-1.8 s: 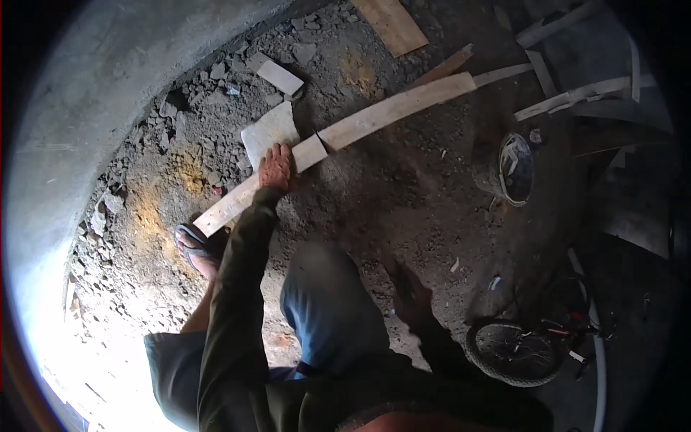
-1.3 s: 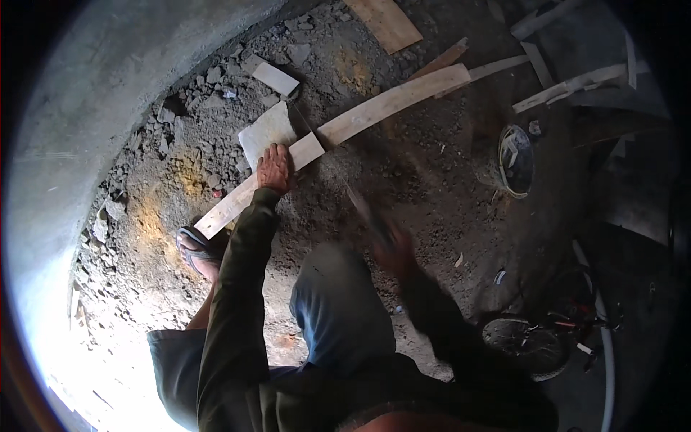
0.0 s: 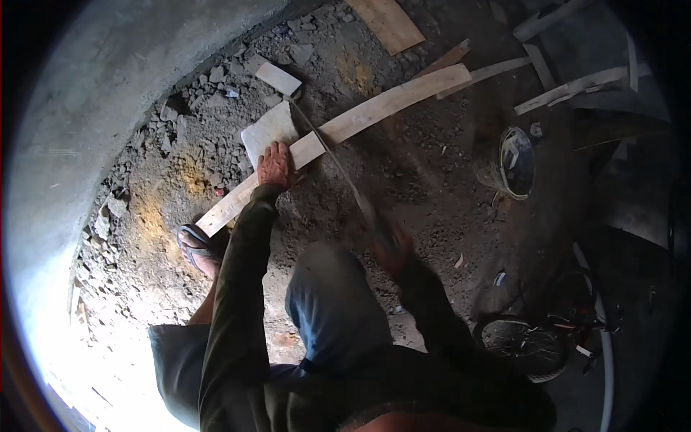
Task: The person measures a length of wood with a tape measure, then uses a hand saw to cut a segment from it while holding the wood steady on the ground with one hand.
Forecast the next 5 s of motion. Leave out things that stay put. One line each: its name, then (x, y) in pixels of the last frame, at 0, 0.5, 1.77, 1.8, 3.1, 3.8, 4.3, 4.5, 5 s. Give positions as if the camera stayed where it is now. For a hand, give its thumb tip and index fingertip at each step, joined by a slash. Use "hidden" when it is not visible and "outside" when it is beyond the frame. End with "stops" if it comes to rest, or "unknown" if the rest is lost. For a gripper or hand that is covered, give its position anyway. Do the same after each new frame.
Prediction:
hand saw: (345, 178) (362, 214) (339, 149) (342, 157) (362, 213) (359, 207) (339, 159) (360, 211) (351, 179)
right hand: (384, 241)/(387, 219) (382, 260)/(388, 235) (379, 232)/(383, 209) (377, 233)/(382, 211) (374, 242)/(376, 218) (382, 259)/(386, 234) (365, 223)/(371, 199) (378, 254)/(382, 229) (378, 226)/(378, 204)

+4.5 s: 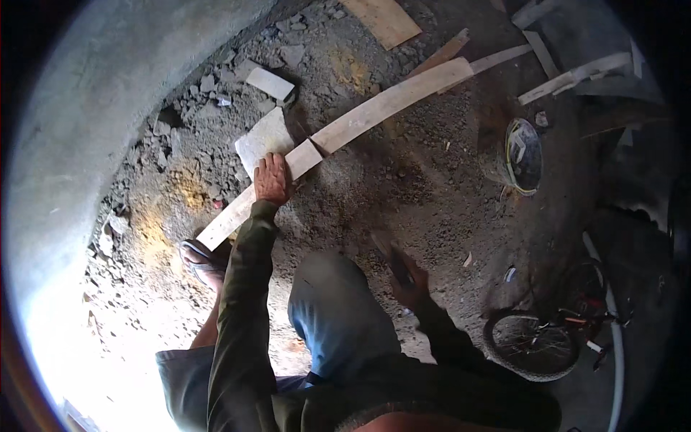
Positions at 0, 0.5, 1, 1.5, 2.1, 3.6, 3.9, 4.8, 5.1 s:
hand saw: (363, 218) (352, 185) (341, 173) (363, 216) (326, 143) (343, 161) (367, 217) (350, 165) (370, 219)
right hand: (383, 261)/(387, 236) (382, 232)/(382, 210) (373, 232)/(376, 207) (387, 252)/(388, 227) (351, 195)/(357, 170) (375, 216)/(376, 189) (395, 267)/(397, 244) (385, 224)/(386, 199) (399, 268)/(398, 245)

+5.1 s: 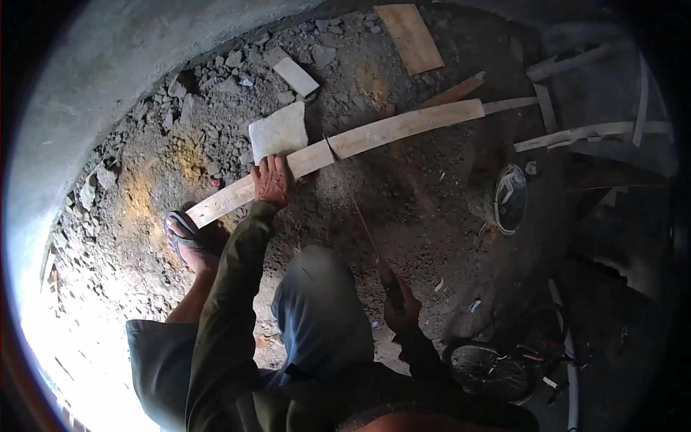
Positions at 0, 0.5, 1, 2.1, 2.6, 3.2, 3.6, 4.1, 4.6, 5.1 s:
hand saw: (365, 227) (354, 189) (346, 155) (353, 193) (344, 152) (361, 224) (341, 163) (360, 171) (352, 175) (368, 221)
right hand: (384, 279)/(387, 256) (377, 251)/(383, 227) (367, 226)/(373, 205) (373, 249)/(380, 229) (365, 224)/(372, 201) (375, 267)/(381, 248) (353, 214)/(365, 191) (367, 233)/(373, 213) (366, 238)/(372, 215) (380, 268)/(387, 246)

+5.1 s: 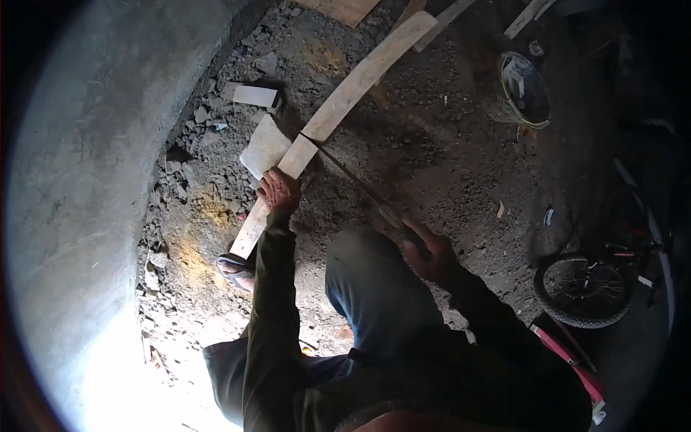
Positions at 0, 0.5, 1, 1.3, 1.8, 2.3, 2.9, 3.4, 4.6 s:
hand saw: (365, 191) (340, 160) (350, 168) (339, 150) (366, 189) (344, 159) (366, 188) (335, 149) (368, 179)
pale wooden beam: (300, 160) (300, 159) (300, 159) (307, 157) (297, 162) (307, 156) (299, 162) (306, 155) (268, 180)
right hand: (398, 229)/(396, 205) (387, 204)/(383, 182) (394, 213)/(390, 191) (383, 190)/(379, 171) (401, 226)/(396, 203) (389, 205)/(385, 182) (408, 226)/(404, 204) (382, 192)/(378, 171) (410, 233)/(412, 210)

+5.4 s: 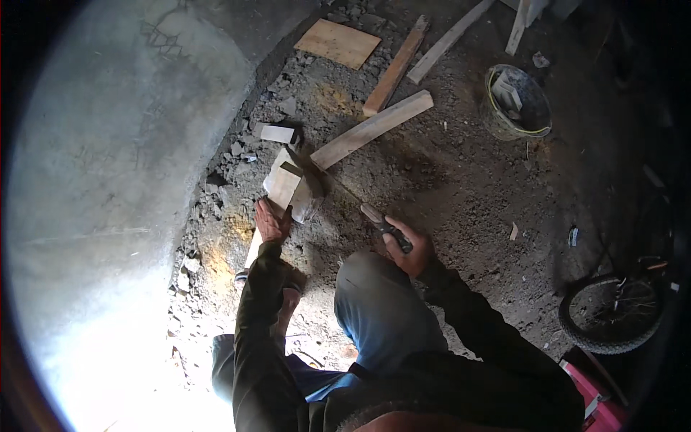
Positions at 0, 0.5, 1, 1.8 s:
hand saw: (348, 192) (329, 194) (340, 186) (322, 186)
pale wooden beam: (271, 210) (285, 225) (220, 235) (215, 240)
left hand: (292, 207)/(270, 200) (299, 227)/(280, 209) (243, 244)/(214, 223) (232, 253)/(206, 234)
right hand: (389, 239)/(389, 221) (365, 241)/(364, 219) (369, 233)/(370, 212) (364, 182)/(367, 153)

